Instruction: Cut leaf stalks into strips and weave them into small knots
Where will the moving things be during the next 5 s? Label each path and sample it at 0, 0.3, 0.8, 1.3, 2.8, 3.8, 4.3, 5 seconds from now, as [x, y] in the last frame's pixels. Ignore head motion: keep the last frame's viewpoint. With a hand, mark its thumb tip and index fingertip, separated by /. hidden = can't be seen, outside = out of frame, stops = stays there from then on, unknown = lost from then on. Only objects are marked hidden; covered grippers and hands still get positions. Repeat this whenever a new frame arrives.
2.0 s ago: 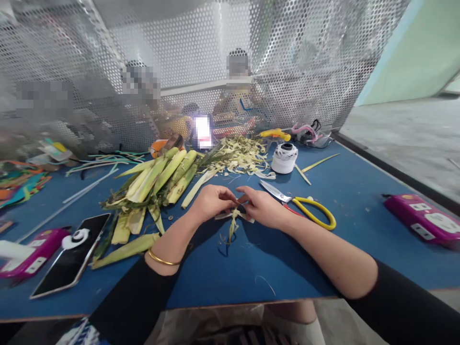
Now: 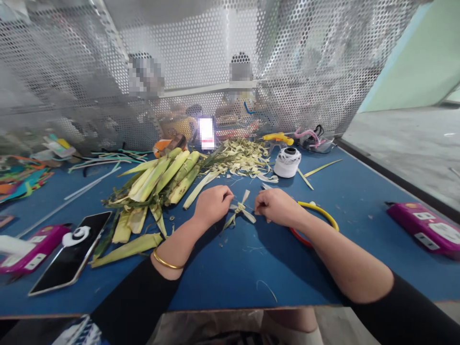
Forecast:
small woven leaf knot: [240, 209] [238, 210] [236, 208] [236, 210] [240, 220] [243, 217] [245, 217] [243, 214]
left hand: [232, 196]/[232, 202] [228, 197]/[229, 202] [229, 198]/[230, 202] [233, 194]/[234, 199] [246, 208]/[241, 215] [249, 205]/[247, 213] [247, 204]/[248, 210] [246, 206]/[245, 205]
right hand: [261, 210]/[258, 216] [256, 208]/[253, 213] [244, 204]/[248, 210] [246, 209]/[250, 213] [247, 200]/[247, 207] [255, 190]/[253, 193] [251, 203]/[253, 208] [252, 202]/[247, 196]

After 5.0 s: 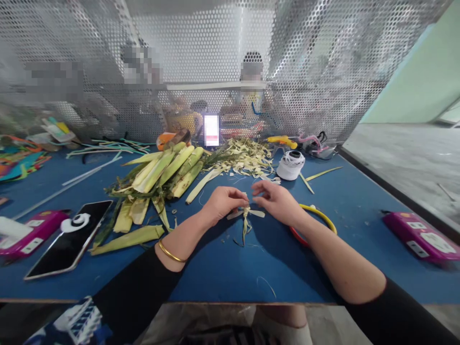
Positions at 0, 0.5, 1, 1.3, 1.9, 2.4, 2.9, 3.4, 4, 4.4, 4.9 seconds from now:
small woven leaf knot: [246, 212] [245, 210] [244, 208] [245, 209] [247, 207] [248, 206] [241, 201] [239, 204] [239, 202] [233, 204] [241, 186]
left hand: [250, 204]/[248, 203] [245, 203]/[246, 203] [239, 199]/[244, 199] [241, 197]/[243, 199] [245, 197]/[247, 198] [246, 195]/[246, 198] [232, 189]/[232, 194] [236, 188]/[236, 193] [238, 185]/[237, 190] [232, 176]/[234, 182] [250, 193]/[247, 185]
right hand: [255, 201]/[250, 195] [252, 206]/[241, 197] [253, 202]/[245, 194] [252, 203]/[244, 197] [251, 201]/[248, 203] [252, 197]/[252, 201] [259, 201]/[258, 205] [245, 202]/[249, 209] [242, 194]/[246, 197] [231, 189]/[236, 194] [246, 176]/[247, 180]

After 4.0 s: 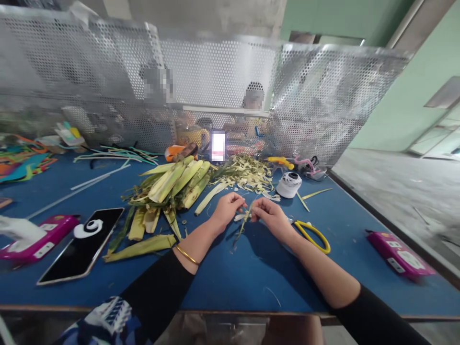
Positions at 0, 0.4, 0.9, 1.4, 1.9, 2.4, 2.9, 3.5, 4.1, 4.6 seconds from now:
small woven leaf knot: [247, 216] [243, 216] [249, 201] [250, 206] [243, 205] [233, 199] [225, 193] [226, 188] [229, 190] [232, 192]
red and yellow handled scissors: [300, 226] [300, 226] [300, 226] [300, 226] [300, 226] [292, 226] [270, 196] [261, 209] stops
left hand: [246, 200]/[244, 204] [241, 192]/[242, 197] [258, 208]/[254, 200] [253, 206]/[251, 207] [248, 202]/[243, 209] [239, 196]/[238, 202] [231, 189]/[228, 197] [230, 186]/[230, 193] unknown
right hand: [250, 208]/[253, 211] [242, 203]/[244, 208] [256, 192]/[254, 196] [258, 194]/[256, 197] [259, 192]/[258, 196] [306, 240]/[296, 226] [268, 209]/[261, 200] [259, 211]/[254, 219] [251, 214]/[251, 220] [249, 219]/[255, 224]

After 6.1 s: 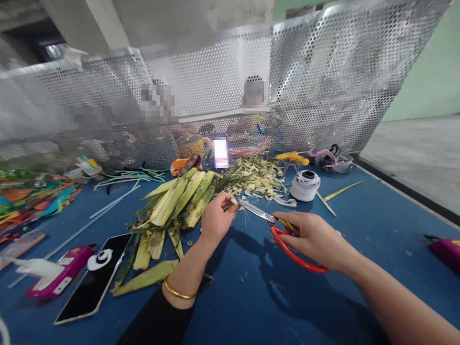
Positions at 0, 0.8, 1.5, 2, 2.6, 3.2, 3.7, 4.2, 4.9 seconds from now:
small woven leaf knot: [233, 201] [233, 201] [234, 202] [234, 203] [231, 211] [233, 205] [234, 207] stops
left hand: [237, 206]/[235, 205] [236, 205]/[234, 204] [238, 208]/[235, 206] [240, 206]/[238, 201] [232, 200]/[232, 199] [230, 199]/[233, 202] [231, 200]/[233, 203] stops

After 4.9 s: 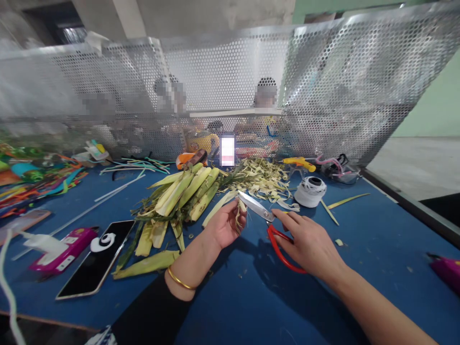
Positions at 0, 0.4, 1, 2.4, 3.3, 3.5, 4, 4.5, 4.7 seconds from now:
small woven leaf knot: [241, 207] [240, 207] [235, 203] [235, 202] [244, 201] [244, 203] [247, 211] stops
red and yellow handled scissors: [275, 221] [276, 221] [281, 227] [279, 226] [282, 221] [283, 222] [285, 228] stops
left hand: [238, 200]/[241, 202] [238, 200]/[242, 202] [233, 195]/[230, 191] [234, 194]/[230, 193] [244, 198]/[240, 202] [247, 198]/[244, 204] [251, 209]/[252, 217] [251, 211]/[256, 217] [252, 209]/[256, 214]
right hand: [277, 231]/[271, 213] [276, 231]/[271, 213] [274, 244]/[270, 219] [271, 237]/[269, 219] [274, 236]/[274, 213] [277, 236]/[275, 215] [281, 243]/[275, 224] [282, 244]/[275, 234] [282, 239]/[277, 226]

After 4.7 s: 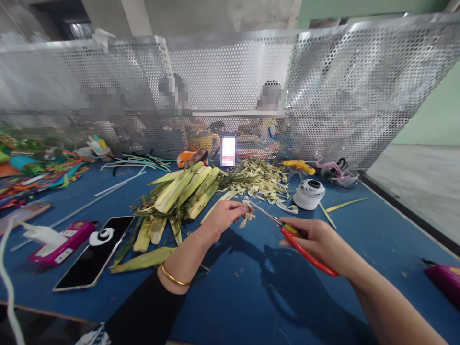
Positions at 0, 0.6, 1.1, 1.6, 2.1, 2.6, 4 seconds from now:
red and yellow handled scissors: [285, 228] [286, 229] [301, 239] stops
long pale leaf strip: [212, 210] [212, 210] [212, 210] [212, 210] [212, 210] [212, 210] [233, 193]
left hand: [251, 209]/[255, 214] [244, 204]/[244, 201] [248, 204]/[247, 202] [251, 201]/[251, 206] [253, 201]/[248, 212] [259, 208]/[248, 219] [233, 200]/[228, 201]
right hand: [280, 239]/[274, 227] [294, 234]/[281, 224] [249, 216]/[248, 214] [249, 215]/[254, 224] [252, 217]/[255, 228] [251, 216]/[256, 227] [256, 215]/[256, 218]

